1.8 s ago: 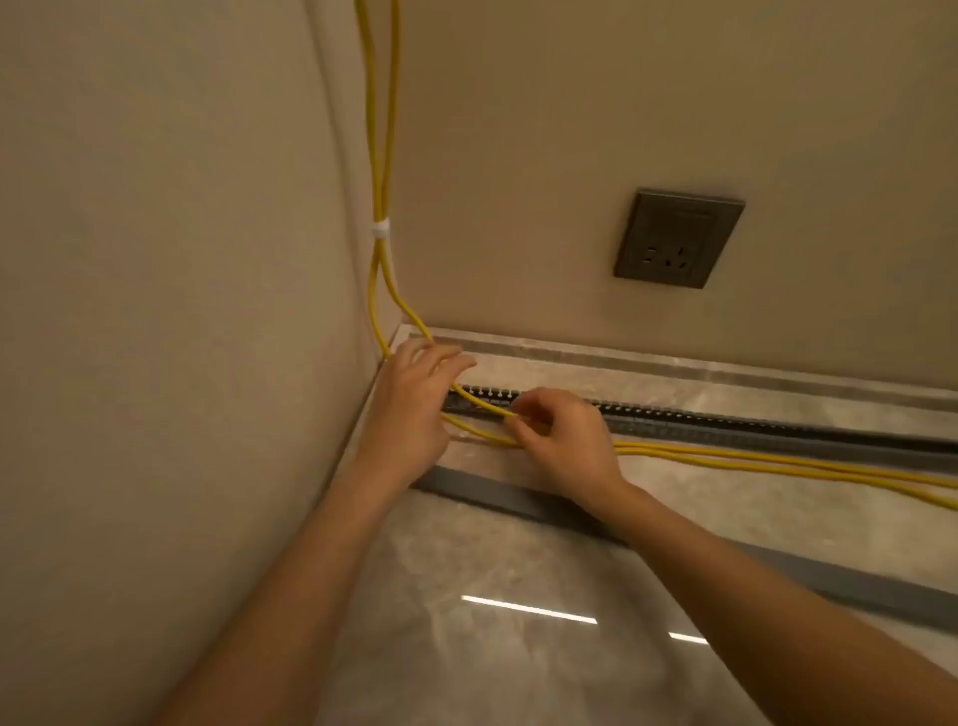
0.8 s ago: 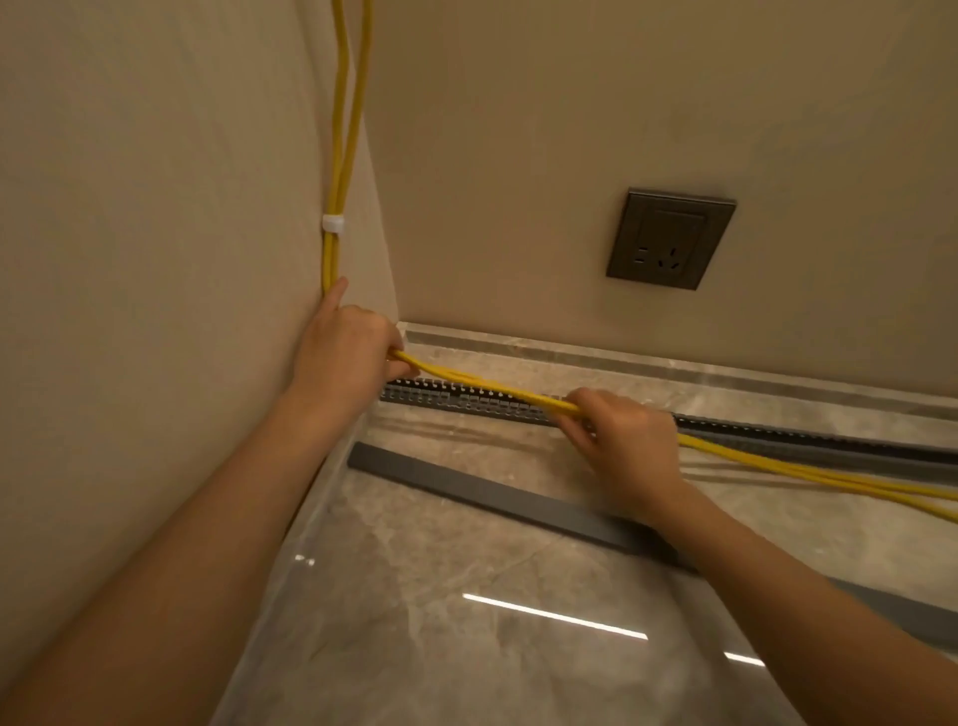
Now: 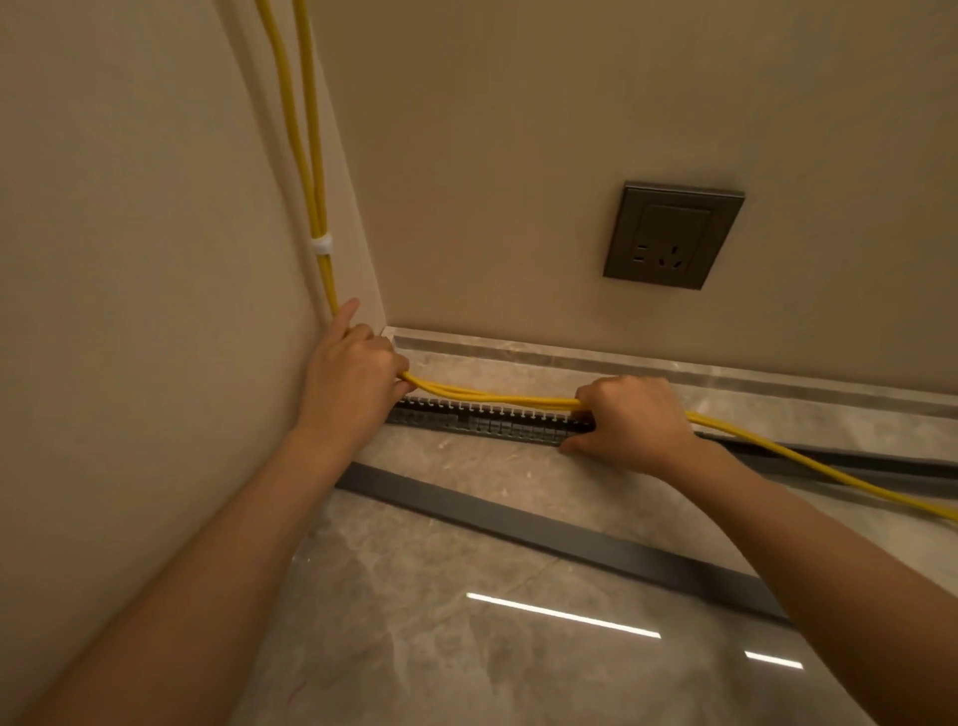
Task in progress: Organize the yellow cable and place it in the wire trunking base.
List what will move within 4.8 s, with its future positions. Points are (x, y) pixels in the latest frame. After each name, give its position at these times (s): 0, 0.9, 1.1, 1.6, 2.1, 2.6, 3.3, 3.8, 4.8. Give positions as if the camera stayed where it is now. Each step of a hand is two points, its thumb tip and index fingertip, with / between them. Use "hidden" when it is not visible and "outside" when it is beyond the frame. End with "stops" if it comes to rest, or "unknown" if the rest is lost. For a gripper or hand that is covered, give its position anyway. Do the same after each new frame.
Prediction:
yellow cable bundle: (486, 398) (490, 402) (487, 408) (486, 422) (486, 416) (488, 420) (564, 435) (627, 445) (634, 436)
slotted gray trunking base: (561, 430) (837, 461) stops
left hand: (406, 381)/(399, 369) (386, 382)/(396, 377) (380, 383)/(388, 373) (399, 405)/(397, 374) (396, 399)/(393, 361) (432, 445)/(435, 382) (533, 455)/(524, 398) (578, 466)/(564, 405) (587, 465)/(566, 401)
right hand: (554, 434)/(582, 418) (556, 403)/(547, 391) (556, 418)/(542, 405) (546, 441)/(534, 418) (558, 457)/(532, 415) (549, 453)/(531, 416) (664, 475)/(648, 432) (732, 479)/(727, 461) (714, 467)/(691, 426)

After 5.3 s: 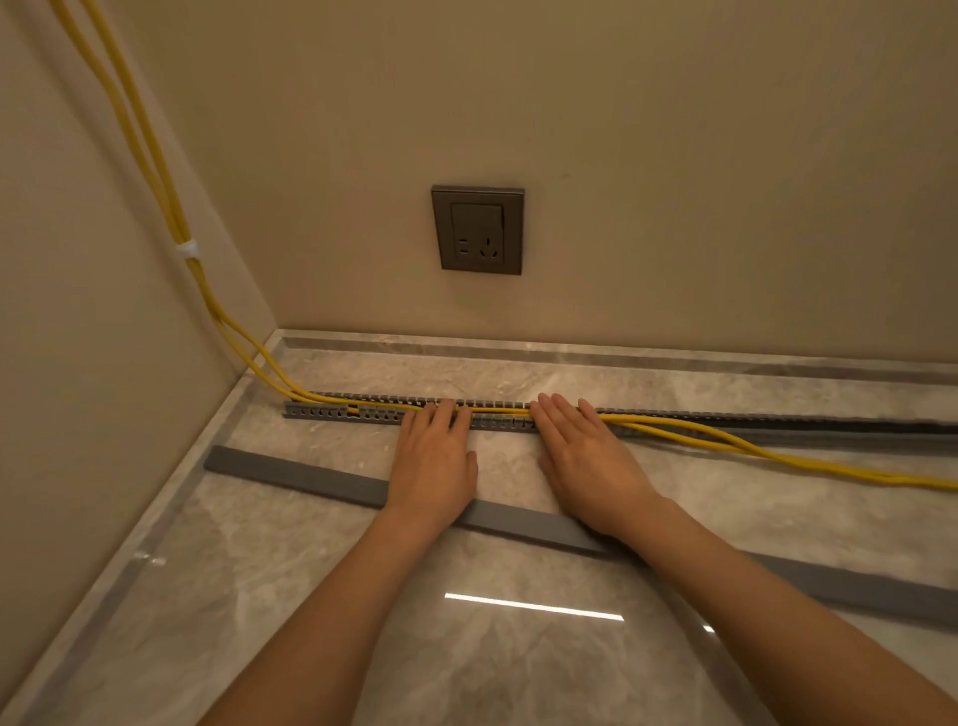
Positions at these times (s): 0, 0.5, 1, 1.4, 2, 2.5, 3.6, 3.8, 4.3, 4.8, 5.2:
yellow cable bundle: (494, 410) (527, 416) (537, 417) (549, 418) (623, 419) (674, 421) (727, 417) (726, 419) (755, 426) (693, 437) (723, 447)
left hand: (475, 441)/(470, 396) (524, 444)/(518, 400) (633, 464)/(609, 397) (628, 454)/(612, 399) (630, 456)/(610, 397) (674, 456)/(653, 401) (707, 458)/(689, 400) (709, 456)/(688, 400) (749, 467)/(733, 418) (816, 481)/(799, 428) (832, 496)/(818, 431)
right hand: (535, 444)/(533, 391) (553, 439)/(534, 398) (637, 463)/(631, 406) (631, 455)/(637, 401) (629, 445)/(630, 409) (691, 466)/(690, 418) (848, 421)/(847, 415) (843, 432)/(838, 421) (818, 461)/(824, 403) (822, 474)/(811, 426) (843, 487)/(816, 433)

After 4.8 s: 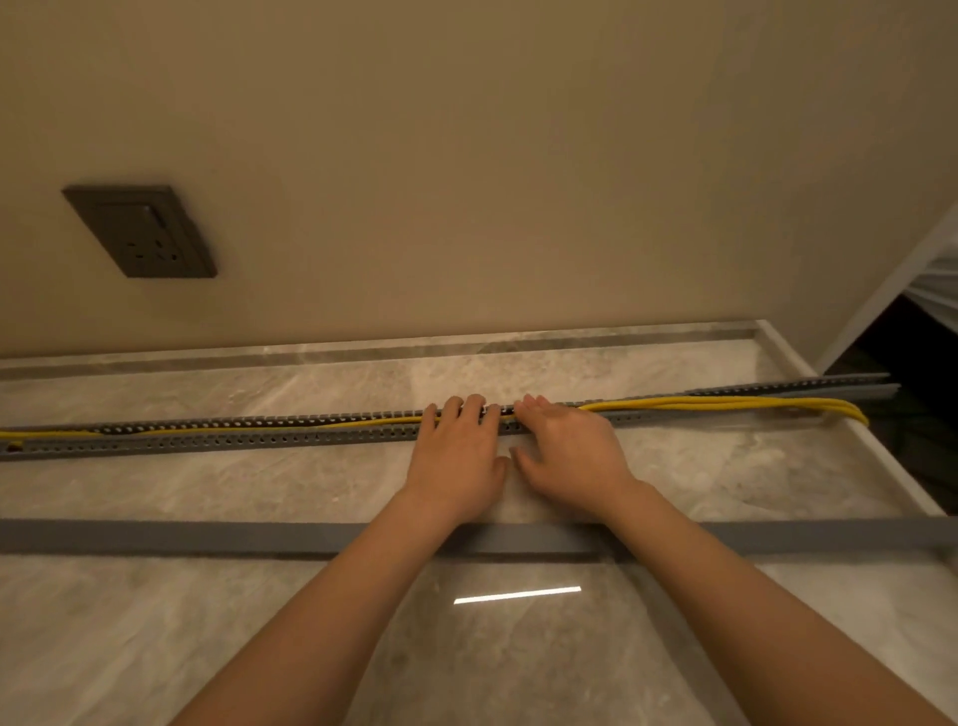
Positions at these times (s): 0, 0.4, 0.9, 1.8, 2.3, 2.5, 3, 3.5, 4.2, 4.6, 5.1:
yellow cable bundle: (401, 421) (424, 427) (547, 422) (534, 426) (657, 409) (713, 402) (729, 402) (710, 402) (748, 398) (732, 398) (722, 401)
left hand: (503, 446)/(498, 399) (518, 457)/(511, 399) (522, 460)/(512, 401) (631, 450)/(626, 403) (652, 457)/(622, 412) (699, 450)/(675, 402) (733, 460)/(700, 390) (735, 452)/(693, 389) (728, 454)/(691, 387) (726, 454)/(691, 389) (732, 449)/(695, 394)
right hand: (511, 438)/(512, 395) (526, 447)/(509, 401) (621, 445)/(619, 412) (630, 448)/(620, 403) (720, 475)/(718, 432) (783, 470)/(773, 444) (911, 414)/(891, 416) (827, 449)/(822, 453) (902, 384)/(926, 396) (863, 371)/(882, 378) (864, 382)/(874, 380)

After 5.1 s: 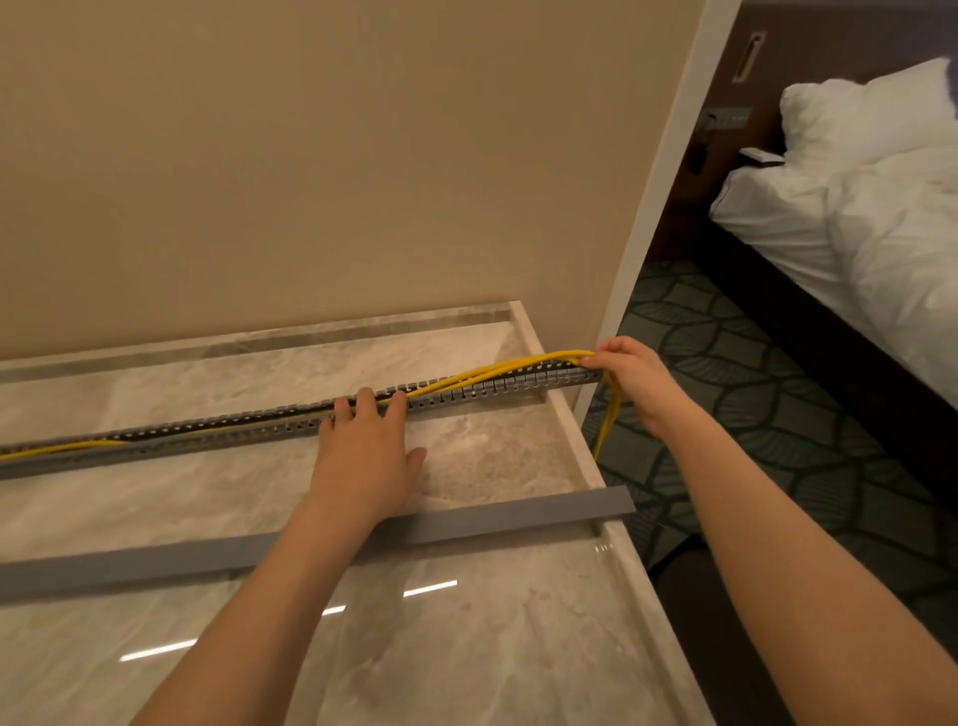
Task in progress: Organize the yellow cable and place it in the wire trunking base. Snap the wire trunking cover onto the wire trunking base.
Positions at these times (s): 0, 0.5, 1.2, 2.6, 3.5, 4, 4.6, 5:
yellow cable bundle: (427, 389) (397, 398) (384, 405) (388, 405) outside outside outside outside
left hand: (425, 438)/(400, 384) (501, 423)/(475, 362) (496, 417)/(476, 371) (505, 419)/(495, 367) outside outside outside outside
right hand: (577, 357)/(587, 355) (553, 377)/(539, 352) (544, 400)/(537, 363) (553, 389)/(561, 369) outside outside outside outside

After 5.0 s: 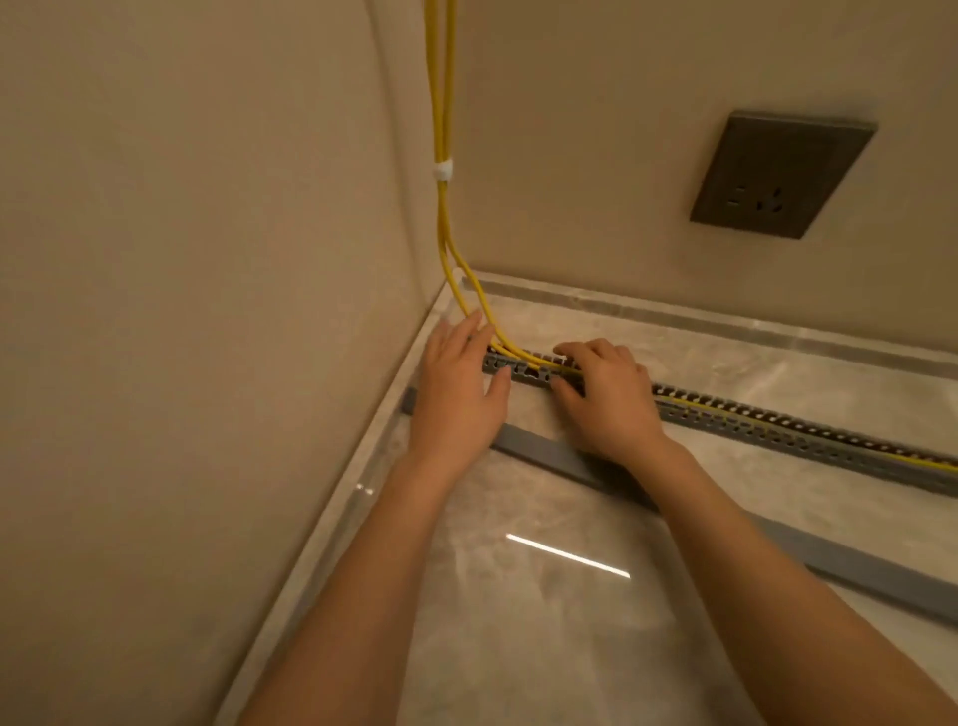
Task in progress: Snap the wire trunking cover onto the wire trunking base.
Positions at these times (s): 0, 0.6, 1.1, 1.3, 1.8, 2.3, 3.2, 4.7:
yellow cable bundle: (531, 361) (531, 352) (523, 351) (522, 350) (511, 358) (513, 366) (551, 385) (404, 288)
slotted gray trunking base: (726, 419) (726, 419) (726, 419) (726, 419) (726, 419) (726, 419) (726, 419) (830, 466)
flat gray trunking cover: (771, 537) (771, 537) (771, 537) (771, 537) (771, 537) (771, 537) (754, 514) (836, 451)
left hand: (505, 363)/(489, 317) (494, 331)/(504, 311) (474, 318)/(472, 307) (473, 326)/(468, 321) (474, 372)/(479, 322) (480, 375)/(476, 327) (478, 378)/(474, 332) (472, 342)/(469, 321)
right hand: (553, 376)/(556, 347) (559, 379)/(568, 361) (561, 377)/(569, 356) (563, 380)/(563, 349) (555, 394)/(547, 359) (541, 403)/(544, 353) (541, 464)/(569, 447) (584, 407)/(618, 386)

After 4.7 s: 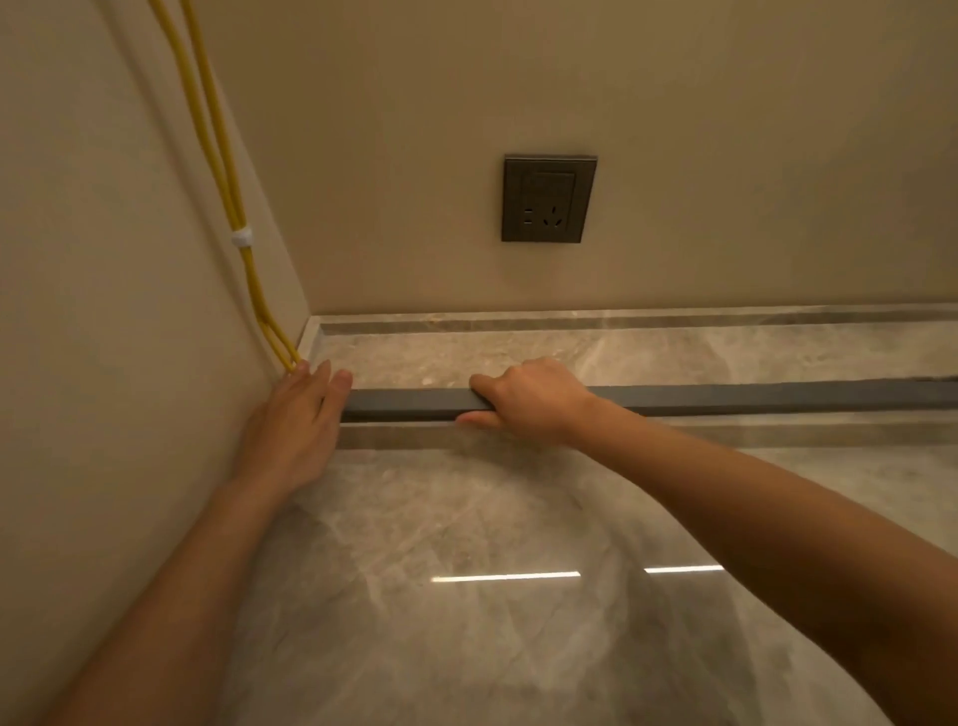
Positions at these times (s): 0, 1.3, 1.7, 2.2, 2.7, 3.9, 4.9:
slotted gray trunking base: (659, 413) (459, 416) (472, 409) (498, 401) (522, 399) (490, 403) (587, 401)
flat gray trunking cover: (659, 400) (584, 394) (595, 386) (540, 373) (534, 349) (546, 375) (535, 374)
left hand: (340, 377)/(333, 360) (310, 403)/(295, 395) (322, 352)/(347, 360) (312, 351)/(347, 339) (312, 357)/(346, 349) (308, 349)/(335, 347) (306, 360)/(335, 348)
right hand: (455, 408)/(481, 385) (451, 416)/(484, 394) (461, 403)/(494, 387) (449, 375)/(446, 366) (445, 351)/(464, 347) (454, 377)/(452, 371) (366, 367)/(392, 379)

